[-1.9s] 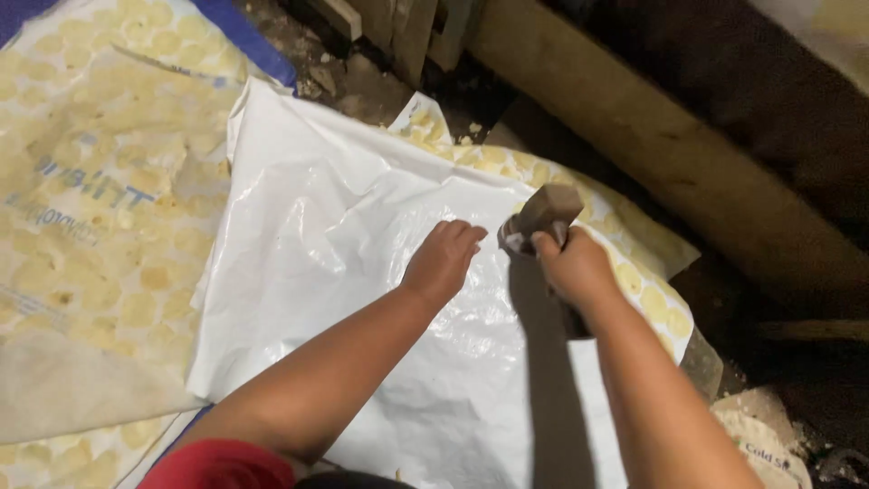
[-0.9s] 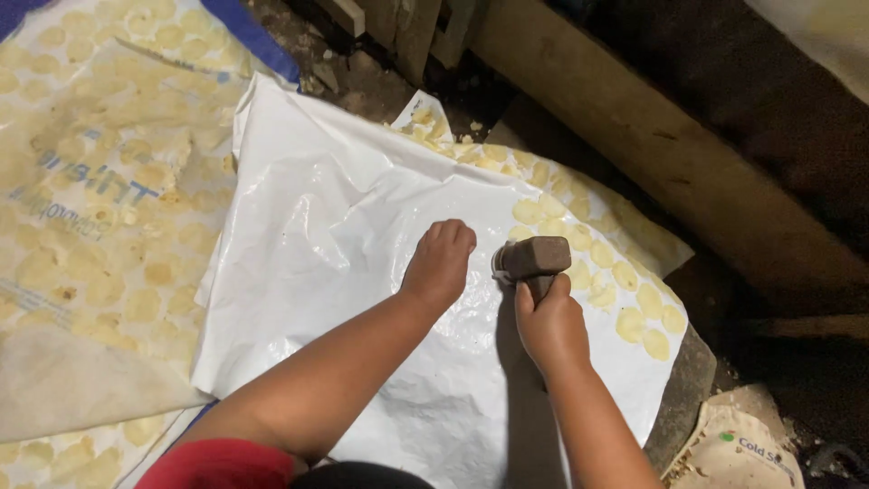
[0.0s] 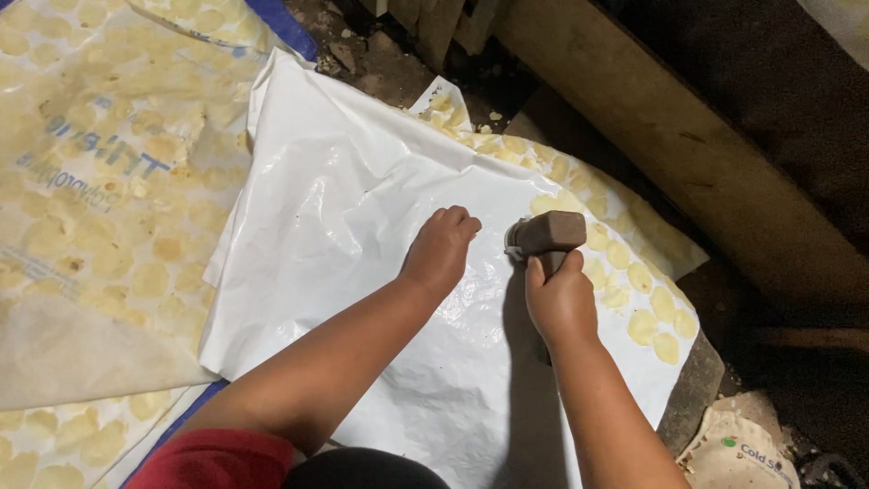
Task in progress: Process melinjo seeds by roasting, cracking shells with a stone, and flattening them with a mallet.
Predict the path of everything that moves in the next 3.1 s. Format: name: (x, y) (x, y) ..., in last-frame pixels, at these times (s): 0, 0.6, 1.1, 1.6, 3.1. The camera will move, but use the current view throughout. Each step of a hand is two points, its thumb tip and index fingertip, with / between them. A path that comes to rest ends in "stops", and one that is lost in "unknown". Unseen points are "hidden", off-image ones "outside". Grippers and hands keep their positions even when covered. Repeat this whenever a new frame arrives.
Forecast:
brown square-headed mallet: (549, 246) (540, 216) (521, 228) (520, 219) (628, 371)
left hand: (469, 233)/(477, 235) (477, 235)/(483, 210) (458, 244)/(472, 222) (458, 245)/(472, 226) (578, 300)/(587, 248)
right hand: (533, 261)/(561, 268) (545, 219)/(566, 223) (521, 237)/(547, 243) (509, 234)/(536, 240) (594, 392)/(617, 387)

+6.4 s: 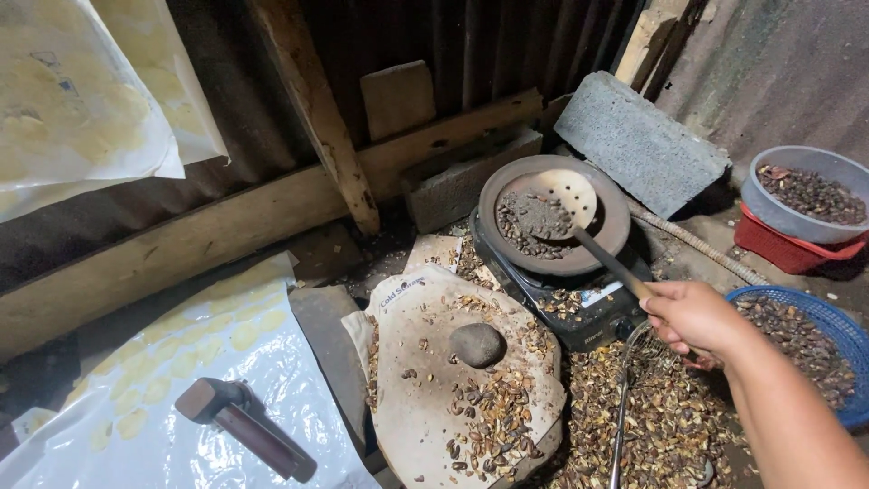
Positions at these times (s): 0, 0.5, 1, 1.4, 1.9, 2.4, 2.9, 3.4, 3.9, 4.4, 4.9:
perforated metal skimmer with wooden handle: (587, 240) (612, 229) (612, 235) (573, 261) (589, 254) (586, 257) (584, 253) (575, 222) (624, 247) (601, 227) (597, 252)
handful of melinjo seeds: hidden hidden hidden hidden hidden hidden hidden hidden (449, 364) (436, 438) (363, 424)
right hand: (645, 304)/(636, 294) (653, 304)/(655, 289) (659, 298)/(655, 297) (653, 302)/(633, 286) (663, 300)/(644, 283) (661, 306)/(644, 288) (672, 307)/(650, 285) (681, 325)/(662, 274) (686, 299)/(674, 281) (649, 307)/(644, 271) (452, 365)/(460, 362)

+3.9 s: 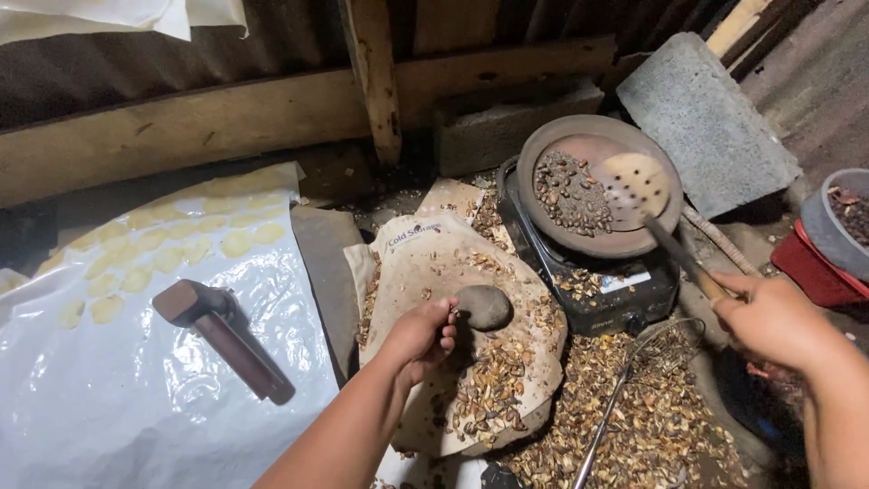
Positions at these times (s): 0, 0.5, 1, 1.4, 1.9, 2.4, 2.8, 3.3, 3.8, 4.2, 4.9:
perforated metal skimmer with wooden handle: (661, 236) (647, 209) (631, 234) stops
rounded grey stone: (482, 307) (482, 307) (482, 307) (482, 307) (510, 324) (476, 327) (472, 338) (462, 323) (458, 320) (448, 322) (433, 323)
handful of melinjo seeds: (451, 316) (423, 391) (348, 362) (392, 352) (440, 340) (420, 328) (430, 322) (428, 333) (426, 344) stops
left hand: (446, 304)/(455, 305) (417, 346)/(440, 352) (347, 322)/(361, 322) (387, 324)/(397, 325) (458, 348)/(454, 339) (437, 341)/(435, 323) (450, 339)/(440, 329) (421, 345)/(418, 328) (435, 341)/(420, 326) (410, 339)/(411, 327) (402, 342)/(401, 324)
right hand: (719, 305)/(709, 283) (683, 306)/(686, 267) (459, 319)/(468, 318) (531, 357)/(530, 357) (506, 334)/(510, 308) (460, 339)/(472, 313) (469, 357)/(479, 325) (448, 336)/(456, 307) (449, 334)/(456, 305) (439, 332)/(450, 307) (421, 334)/(429, 304)

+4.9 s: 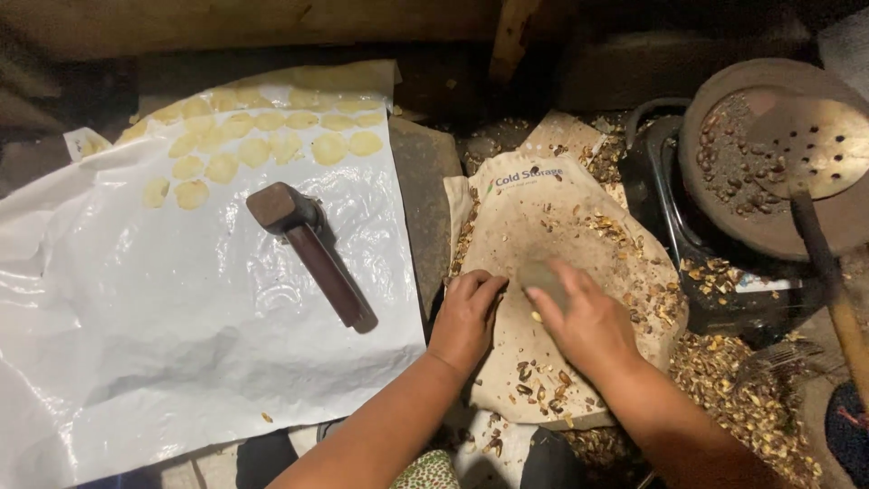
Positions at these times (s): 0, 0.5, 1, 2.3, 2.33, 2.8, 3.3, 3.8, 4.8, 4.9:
rounded grey stone: (542, 283) (536, 276) (528, 267) (487, 268) (481, 272) (515, 278) (576, 264) (603, 272) stops
handful of melinjo seeds: (550, 313) (550, 313) (550, 313) (550, 313) (550, 313) (550, 313) (550, 313) (550, 313) (575, 321) (571, 322)
left hand: (500, 294)/(504, 275) (510, 297)/(501, 276) (483, 290)/(493, 271) (471, 305)/(462, 261) (469, 306)/(459, 262) (509, 337)/(468, 271) (502, 322)/(483, 279) (514, 289)/(524, 283) (522, 286)/(529, 290) (509, 271)/(512, 286)
right hand: (530, 293)/(541, 260) (532, 296)/(541, 262) (525, 274)/(537, 251) (483, 284)/(499, 254) (478, 289)/(493, 260) (505, 290)/(515, 262) (563, 279)/(571, 244) (572, 336)/(565, 323) (597, 314)/(573, 305) (589, 321)/(572, 305)

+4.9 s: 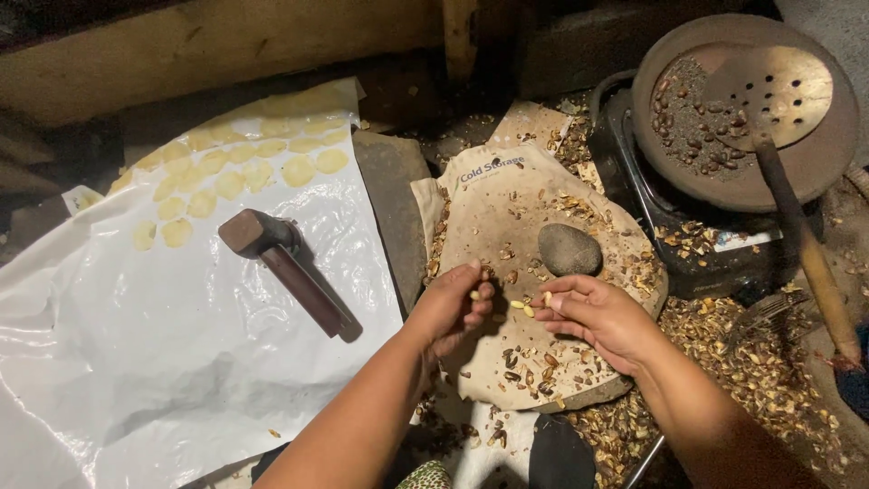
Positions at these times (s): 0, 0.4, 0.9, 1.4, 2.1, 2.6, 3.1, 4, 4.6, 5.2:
brown square-headed mallet: (282, 269) (282, 269) (282, 269) (282, 269) (282, 269) (279, 276) (342, 183) (289, 37) (328, 170) (277, 140)
handful of melinjo seeds: (530, 303) (541, 300) (525, 314) (440, 282) (491, 315) (184, 248) hidden hidden hidden hidden
left hand: (476, 264)/(481, 278) (495, 282)/(512, 293) (515, 301)/(533, 295) (452, 258)/(469, 262) (486, 294)/(503, 288) (126, 229)/(168, 210) (318, 198)/(320, 197) (343, 193)/(333, 189) (290, 204)/(288, 202) (294, 206)/(285, 202)
right hand: (558, 301)/(543, 288) (555, 305)/(543, 291) (551, 316)/(539, 304) (534, 311)/(539, 301) (514, 306)/(509, 273) (282, 287)/(311, 248) (343, 202)/(366, 203) (298, 79)/(313, 107) (316, 190)/(362, 177) (274, 166)/(296, 180)

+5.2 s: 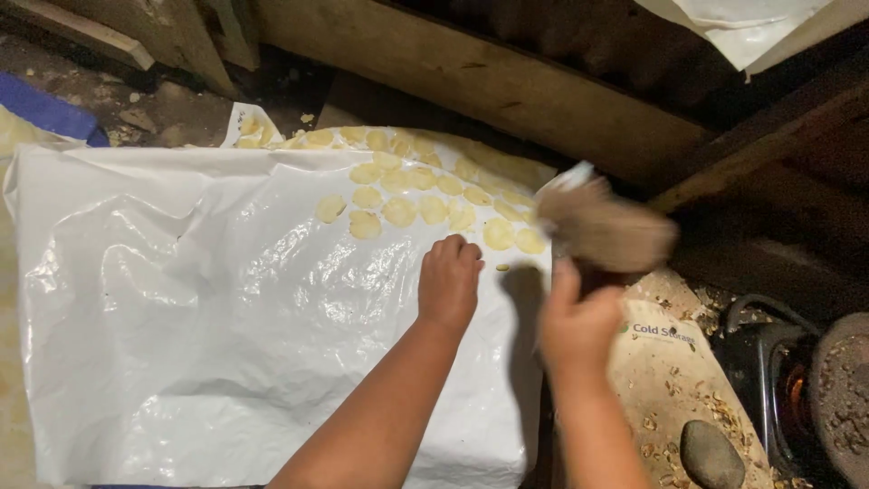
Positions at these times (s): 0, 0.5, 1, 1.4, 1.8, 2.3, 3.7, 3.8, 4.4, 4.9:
brown square-headed mallet: (597, 251) (691, 210) (517, 284) (572, 238) (542, 250) (627, 172) (482, 243) (485, 236) (490, 206) (493, 210)
left hand: (485, 267)/(479, 259) (492, 268)/(495, 240) (452, 261)/(455, 263) (449, 260)/(453, 263) (436, 274)/(439, 270) (470, 239)/(466, 241) (430, 263)/(424, 241) (423, 270)/(422, 255) (416, 269)/(424, 252) (414, 269)/(422, 253)
right hand: (565, 264)/(570, 283) (651, 240)/(668, 268) (500, 292)/(532, 295) (541, 246)/(575, 253) (515, 258)/(550, 260) (602, 196)/(615, 218) (472, 260)/(500, 261) (471, 255)/(502, 255) (473, 223)/(511, 219) (469, 233)/(511, 222)

